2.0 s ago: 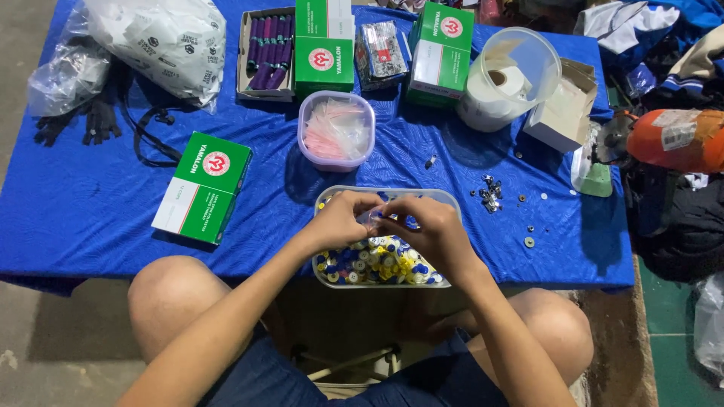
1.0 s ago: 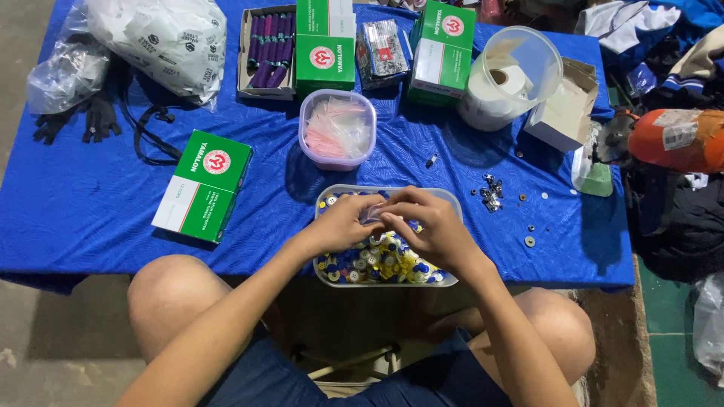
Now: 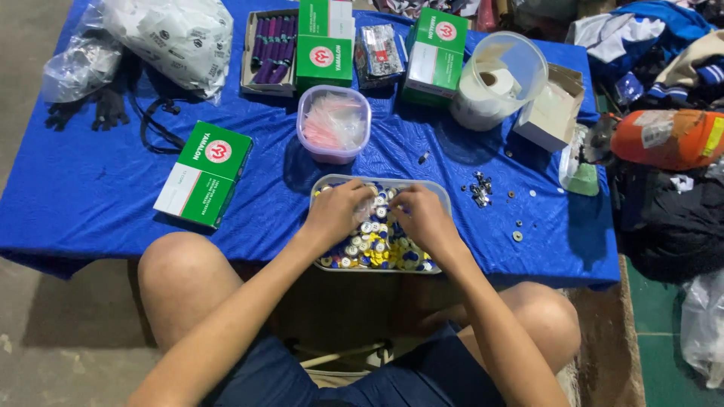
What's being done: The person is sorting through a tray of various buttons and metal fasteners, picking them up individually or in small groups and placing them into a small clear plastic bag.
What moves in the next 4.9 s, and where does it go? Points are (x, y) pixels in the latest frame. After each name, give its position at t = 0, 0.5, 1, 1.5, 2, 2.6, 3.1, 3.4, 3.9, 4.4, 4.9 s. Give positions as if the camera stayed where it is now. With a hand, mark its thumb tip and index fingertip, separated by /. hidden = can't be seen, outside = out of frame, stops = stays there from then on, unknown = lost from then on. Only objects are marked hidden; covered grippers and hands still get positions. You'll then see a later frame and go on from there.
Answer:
small clear plastic bag: (363, 210) (357, 203) (345, 204) (357, 206) (372, 218) (343, 207) (357, 213) (366, 218) (361, 213) (353, 208) (367, 216)
small bunch of blue buttons: hidden hidden hidden hidden hidden hidden hidden hidden (378, 207) (380, 205) (397, 192)
left hand: (363, 215)/(374, 198) (354, 201)/(364, 189) (351, 209)/(354, 193) (356, 210)/(363, 197) (372, 216)/(379, 209) (340, 219)/(348, 198) (358, 222)/(362, 204) (359, 224)/(369, 209) (370, 210)/(371, 200) (372, 201)/(378, 197) (386, 224)/(382, 213)
right hand: (394, 208)/(392, 203) (399, 206)/(394, 202) (400, 210)/(393, 203) (388, 219)/(386, 207) (394, 223)/(386, 211) (395, 219)/(387, 214) (381, 224)/(370, 207) (387, 221)/(377, 205) (381, 216)/(374, 198) (381, 202)/(374, 196) (403, 188)/(397, 178)

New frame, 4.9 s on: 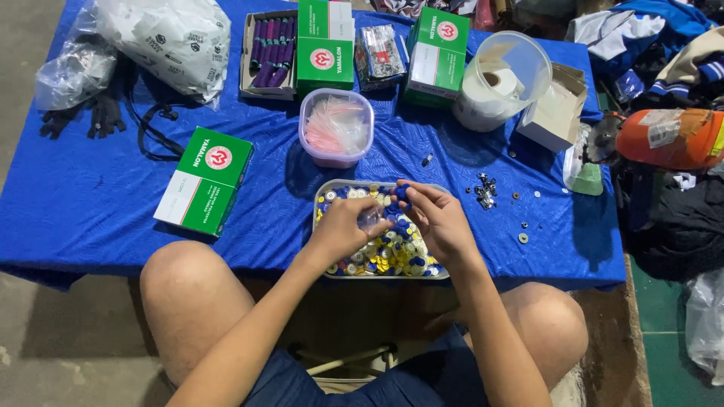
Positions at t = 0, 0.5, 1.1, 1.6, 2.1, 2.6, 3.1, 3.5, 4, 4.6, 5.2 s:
small clear plastic bag: (370, 217) (371, 219) (372, 213) (372, 218) (373, 216) (371, 202) (339, 184) (342, 184) (344, 188) (370, 178) (369, 192)
small bunch of blue buttons: (400, 193) (386, 204) (390, 203) hidden hidden hidden hidden hidden hidden hidden hidden
left hand: (389, 225)/(384, 215) (395, 227)/(387, 218) (392, 226)/(384, 203) (387, 231)/(382, 208) (387, 232)/(382, 208) (393, 199)/(386, 187) (326, 160)/(344, 172) (331, 163)/(352, 174) (359, 180)/(363, 179) (385, 169)/(388, 168) (390, 190)/(376, 188)
right hand: (406, 190)/(400, 180) (391, 199)/(385, 189) (394, 201)/(389, 189) (387, 217)/(377, 204) (389, 215)/(381, 198) (405, 198)/(404, 187) (398, 222)/(394, 209) (364, 223)/(366, 201) (382, 211)/(379, 187) (473, 365)/(466, 331) (432, 220)/(425, 198)

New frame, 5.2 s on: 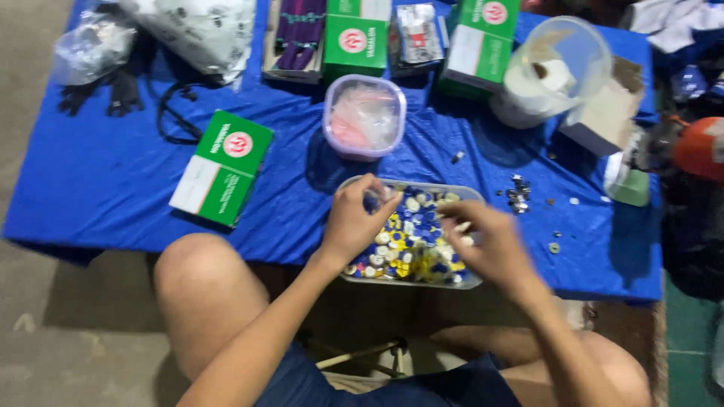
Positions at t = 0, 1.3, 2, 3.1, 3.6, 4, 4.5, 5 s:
small clear plastic bag: (377, 198) (371, 209) (366, 203) (360, 198) (374, 211) (384, 219) stops
left hand: (400, 198)/(385, 193) (383, 210)/(387, 204) (389, 205)/(394, 191) (383, 204)/(386, 186) (385, 217)/(380, 208) (383, 230)/(379, 212) (394, 237)/(393, 201) (392, 227)/(392, 195)
right hand: (444, 232)/(438, 208) (382, 215)/(378, 200) (396, 200)/(386, 196) (388, 214)/(385, 196) (399, 204)/(400, 191) (402, 223)/(387, 201) (397, 225)/(394, 196) (408, 220)/(401, 196)

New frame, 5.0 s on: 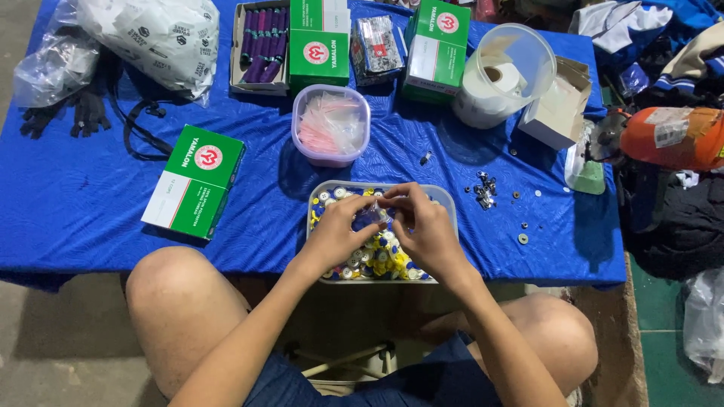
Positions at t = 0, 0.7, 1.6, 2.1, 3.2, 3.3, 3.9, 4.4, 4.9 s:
small clear plastic bag: (370, 216) (341, 187) (362, 203) (373, 206) (344, 185) (345, 184) (343, 189) (352, 196) (356, 200)
left hand: (379, 225)/(378, 195) (328, 167)/(346, 170) (378, 201)/(380, 189) (364, 189)/(387, 192) (332, 167)/(353, 173) (334, 168)/(352, 174) (353, 178)/(362, 182) (363, 186)/(364, 185) (375, 204)/(371, 186)
right hand: (393, 217)/(385, 194) (398, 234)/(396, 214) (386, 207)/(388, 197) (399, 201)/(399, 188) (399, 208)/(393, 201) (394, 211)/(391, 202) (381, 218)/(387, 197) (380, 217)/(385, 200) (381, 210)/(380, 200)

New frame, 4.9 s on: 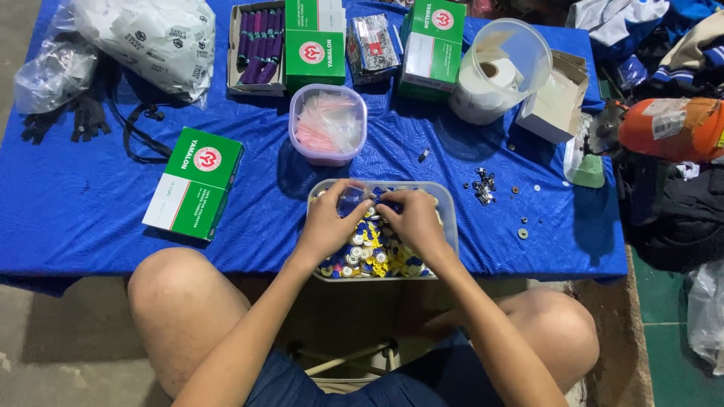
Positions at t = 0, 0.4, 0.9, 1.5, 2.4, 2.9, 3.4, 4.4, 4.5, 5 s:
small clear plastic bag: (354, 198) (360, 201) (367, 207) (370, 209) (343, 187) (351, 189) (363, 200) (371, 206) (367, 199) (336, 180)
left hand: (373, 201)/(369, 183) (378, 198)/(377, 187) (384, 200)/(384, 191) (379, 195)/(386, 194) (361, 181)/(356, 177) (371, 188)/(367, 171) (376, 208)/(370, 189) (393, 214)/(387, 193) (390, 203)/(381, 194) (348, 175)/(345, 163)
right hand: (379, 207)/(378, 198) (389, 197)/(385, 188) (389, 204)/(386, 192) (400, 205)/(378, 189) (388, 211)/(379, 193) (386, 211)/(382, 200) (396, 194)/(396, 185) (391, 196)/(380, 184) (399, 190)/(394, 182) (399, 220)/(395, 212)

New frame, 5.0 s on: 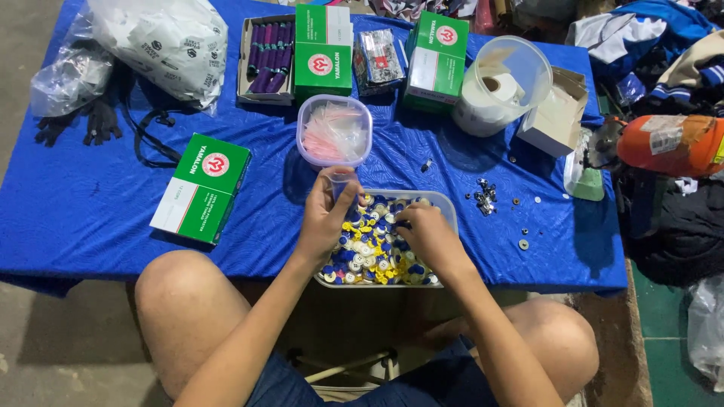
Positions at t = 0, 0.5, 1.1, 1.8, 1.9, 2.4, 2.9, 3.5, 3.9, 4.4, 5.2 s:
small clear plastic bag: (342, 187) (335, 188) (348, 197) (358, 204) (361, 204) (370, 213) (374, 212) (345, 193) (341, 189) (347, 198) (358, 203)
left hand: (353, 182)/(351, 170) (353, 179)/(352, 178) (368, 191)/(356, 185) (379, 215)/(367, 195) (380, 213)/(368, 194) (385, 225)/(380, 203) (387, 224)/(383, 203) (368, 187)/(359, 192) (361, 184)/(352, 179) (373, 191)/(364, 197) (377, 200)/(373, 191)
right hand: (401, 227)/(397, 219) (388, 223)/(384, 213) (372, 225)/(374, 214) (385, 208)/(382, 200) (390, 201)/(387, 192) (381, 206)/(376, 194) (396, 206)/(377, 195) (417, 220)/(412, 217) (396, 230)/(393, 219) (400, 222)/(402, 218) (392, 231)/(387, 224)

